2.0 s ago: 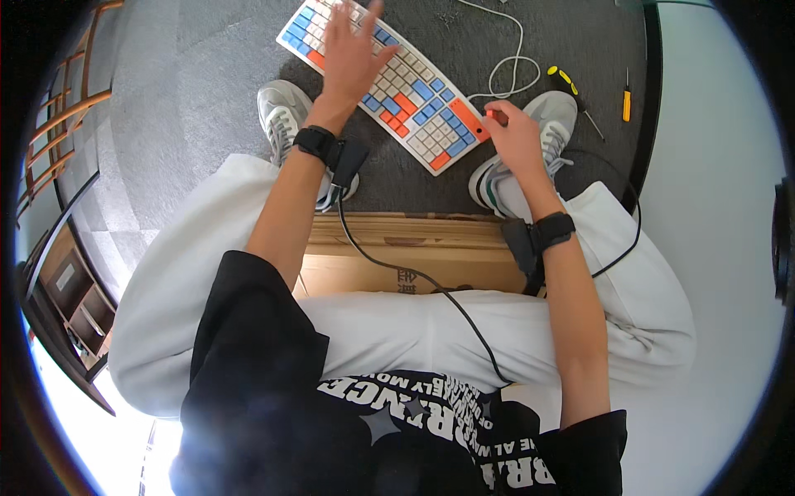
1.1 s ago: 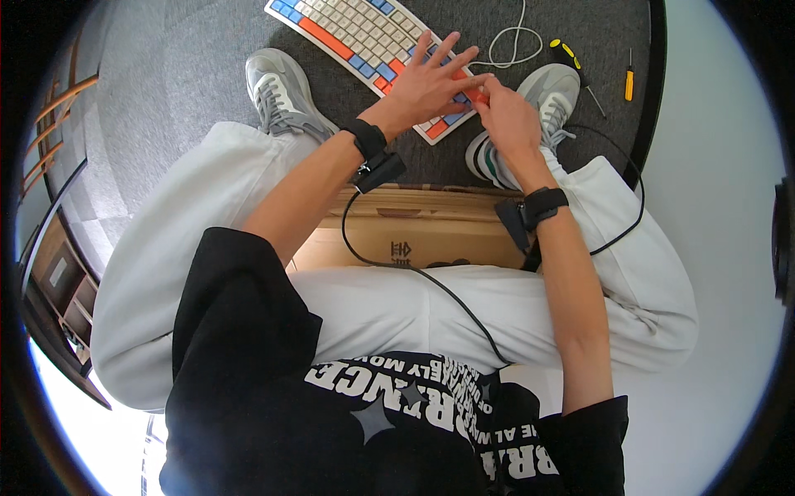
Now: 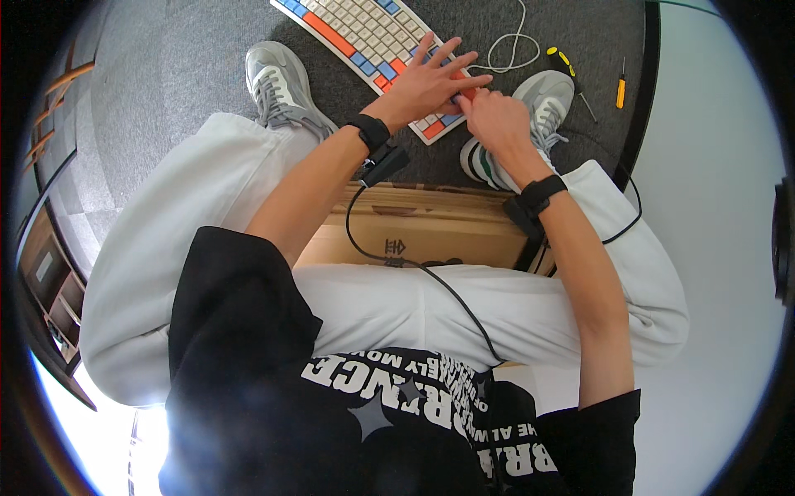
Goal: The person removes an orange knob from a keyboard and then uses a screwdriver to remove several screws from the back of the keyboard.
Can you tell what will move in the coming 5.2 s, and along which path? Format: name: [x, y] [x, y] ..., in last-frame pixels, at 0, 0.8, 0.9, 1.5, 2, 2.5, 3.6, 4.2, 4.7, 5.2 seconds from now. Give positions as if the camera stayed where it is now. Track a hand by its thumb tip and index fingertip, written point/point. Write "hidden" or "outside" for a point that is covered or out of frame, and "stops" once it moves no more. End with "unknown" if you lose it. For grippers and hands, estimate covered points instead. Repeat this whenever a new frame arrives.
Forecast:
white keyboard with blue and orange keys: [373, 37] [373, 37] [373, 37] [373, 37] [373, 37] [381, 37] [480, 117] [506, 303] [515, 251] [470, 252]
left hand: [459, 113]/[488, 81] [458, 111]/[488, 81] [458, 111]/[489, 81] [463, 105]/[492, 73] [327, 47]/[303, 52] [370, 68]/[384, 77] [370, 92]/[403, 85] [374, 227]/[418, 212] [381, 283]/[428, 258] [392, 343]/[374, 262]
right hand: [471, 105]/[484, 99] [473, 105]/[483, 95] [472, 107]/[485, 97] [492, 92]/[502, 86] [501, 87]/[500, 77] [463, 83]/[477, 91] [561, 130]/[570, 177] [580, 313]/[557, 361] [539, 262]/[525, 307] [509, 292]/[491, 335]

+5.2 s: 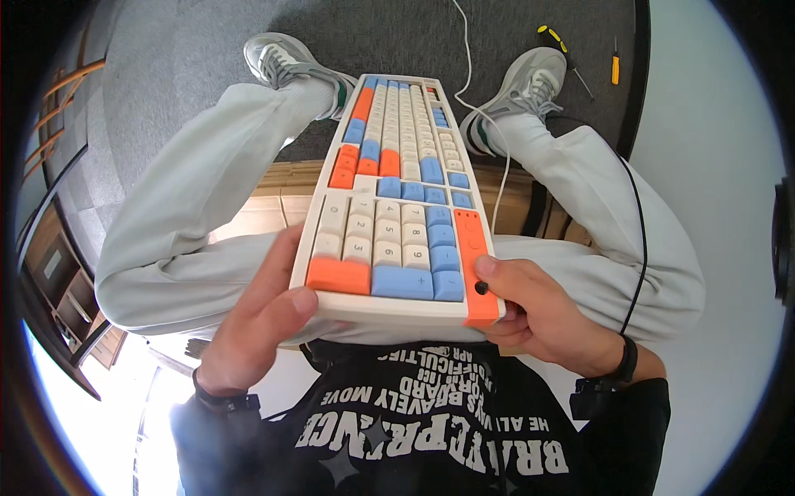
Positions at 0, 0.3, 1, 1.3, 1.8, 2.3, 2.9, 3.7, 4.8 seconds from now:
white keyboard with blue and orange keys: [400, 167] [411, 140] [402, 154] [394, 152] [399, 170] [400, 168] [408, 178] [400, 159] [404, 173]
left hand: [319, 296]/[325, 224] [382, 317]/[390, 245] [411, 305]/[467, 277] [426, 328]/[479, 290] [417, 334]/[490, 319] [425, 310]/[507, 306] [432, 331]/[502, 317] [418, 304]/[485, 292] [435, 318]/[502, 304]
right hand: [478, 250]/[461, 309] [478, 235]/[468, 296] [476, 218]/[486, 292] [491, 191]/[510, 253] [437, 75]/[433, 77] [445, 90]/[429, 94] [411, 90]/[393, 91] [411, 89]/[404, 91] [434, 94]/[431, 94]

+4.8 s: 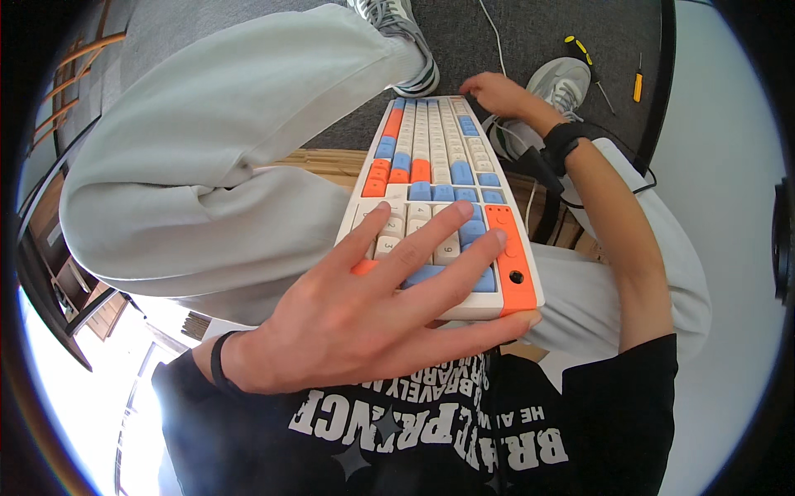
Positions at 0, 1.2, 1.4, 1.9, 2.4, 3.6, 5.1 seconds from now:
white keyboard with blue and orange keys: [434, 171] [431, 159] [427, 160] [425, 149] [484, 162] [472, 173] [476, 176]
left hand: [454, 323]/[521, 318] [456, 277]/[506, 252] [463, 299]/[524, 284] [484, 271]/[527, 244] [419, 187]/[513, 120] [435, 201]/[512, 148] [443, 270]/[477, 178]
right hand: [466, 91]/[463, 90] [465, 123]/[462, 110] [463, 124]/[461, 110] [467, 123]/[463, 108] [495, 177]/[517, 125] [471, 193]/[502, 147] [498, 208]/[497, 203]

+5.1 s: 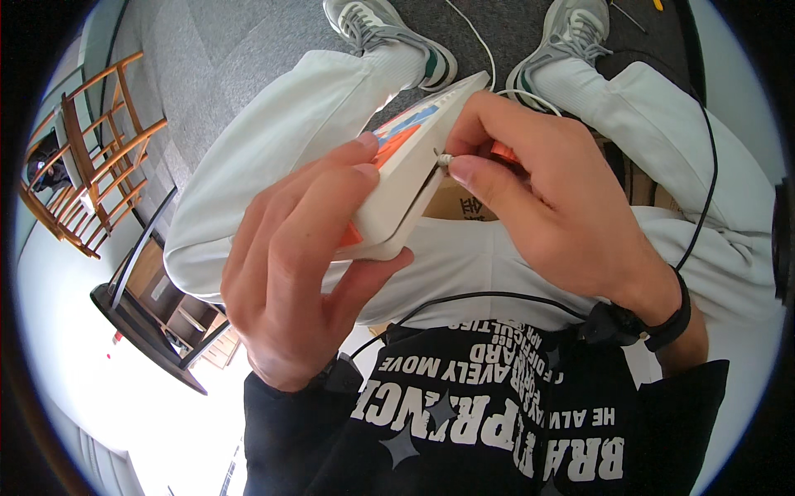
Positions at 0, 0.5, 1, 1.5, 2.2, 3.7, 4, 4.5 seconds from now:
white keyboard with blue and orange keys: [410, 149] [415, 145] [438, 144] [441, 141] [429, 136] [390, 149] [363, 160] [327, 167]
small orange knob: [503, 153] [503, 162] [519, 169] [521, 176] [490, 184] hidden hidden hidden
left hand: [410, 246]/[357, 160] [398, 243]/[377, 186] [419, 240]/[435, 188] [488, 296]/[425, 161] [461, 262]/[420, 175] [381, 224]/[334, 156] [298, 259]/[223, 215] [165, 328]/[153, 280]
right hand: [469, 169]/[469, 164] [472, 177]/[478, 176] [486, 180]/[494, 185] [491, 191]/[491, 186] [462, 196]/[467, 184] [430, 186]/[425, 96] [518, 55]/[505, 33] [508, 52]/[512, 35]

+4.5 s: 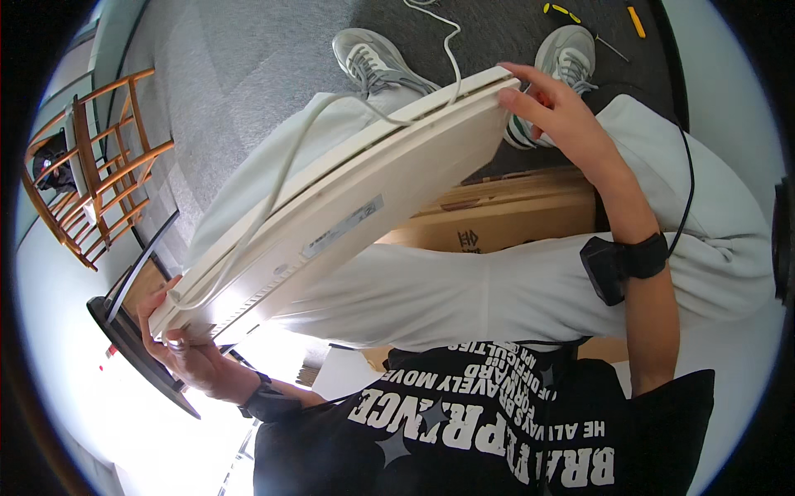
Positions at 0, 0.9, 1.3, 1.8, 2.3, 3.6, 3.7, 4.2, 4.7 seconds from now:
white keyboard with blue and orange keys: [342, 198] [371, 235] [370, 206] [415, 179] [440, 164] [383, 206] [385, 206] [395, 207] [393, 206]
small orange knob: hidden hidden hidden hidden hidden [446, 177] [454, 173] [466, 183] [442, 199]
left hand: [175, 341]/[163, 296] [252, 332]/[218, 284] [328, 282]/[274, 243] [420, 259]/[385, 205] [453, 247]/[426, 195] [477, 256]/[462, 270] [484, 268]/[480, 300] [468, 317]/[477, 343] [465, 320]/[474, 331]
right hand: [499, 95]/[502, 77] [521, 46]/[499, 59] [484, 151]/[464, 115] [482, 141]/[479, 126] [504, 129]/[497, 116] [432, 138]/[442, 168] [437, 136]/[445, 172] [462, 151]/[453, 173] [418, 168]/[439, 183]

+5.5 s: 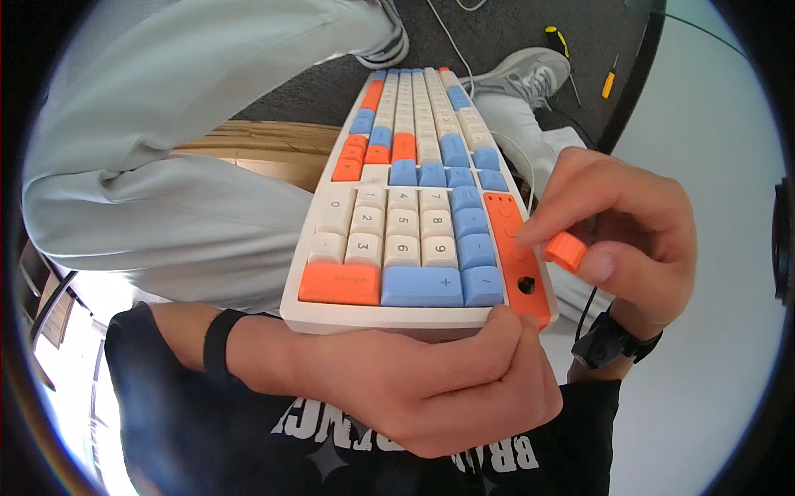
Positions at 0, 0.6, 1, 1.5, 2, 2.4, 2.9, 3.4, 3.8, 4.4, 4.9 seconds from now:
white keyboard with blue and orange keys: [412, 161] [432, 167] [436, 164] [443, 165] [437, 163] [446, 156] [427, 138] [448, 149] [390, 161] [408, 162] [413, 153]
small orange knob: [565, 252] [564, 257] [572, 257] [573, 258] [570, 255] [573, 241] [563, 226] [571, 244] [514, 283] [520, 280] [527, 259]
left hand: [502, 337]/[485, 348] [528, 320]/[519, 331] [530, 314]/[523, 330] [535, 315]/[522, 329] [537, 313]/[529, 324] [536, 304]/[531, 318] [537, 306]/[518, 320] [542, 318]/[529, 321] [486, 354]/[470, 352] [491, 349]/[487, 346] [501, 338]/[504, 339]
right hand: [592, 262]/[532, 219] [580, 251]/[558, 241] [598, 271]/[548, 244] [586, 275]/[559, 233] [580, 270]/[562, 239] [592, 240]/[565, 224] [596, 211]/[553, 205] [598, 247]/[562, 227] [552, 288]/[516, 261] [549, 285]/[526, 264] [542, 304]/[531, 248]

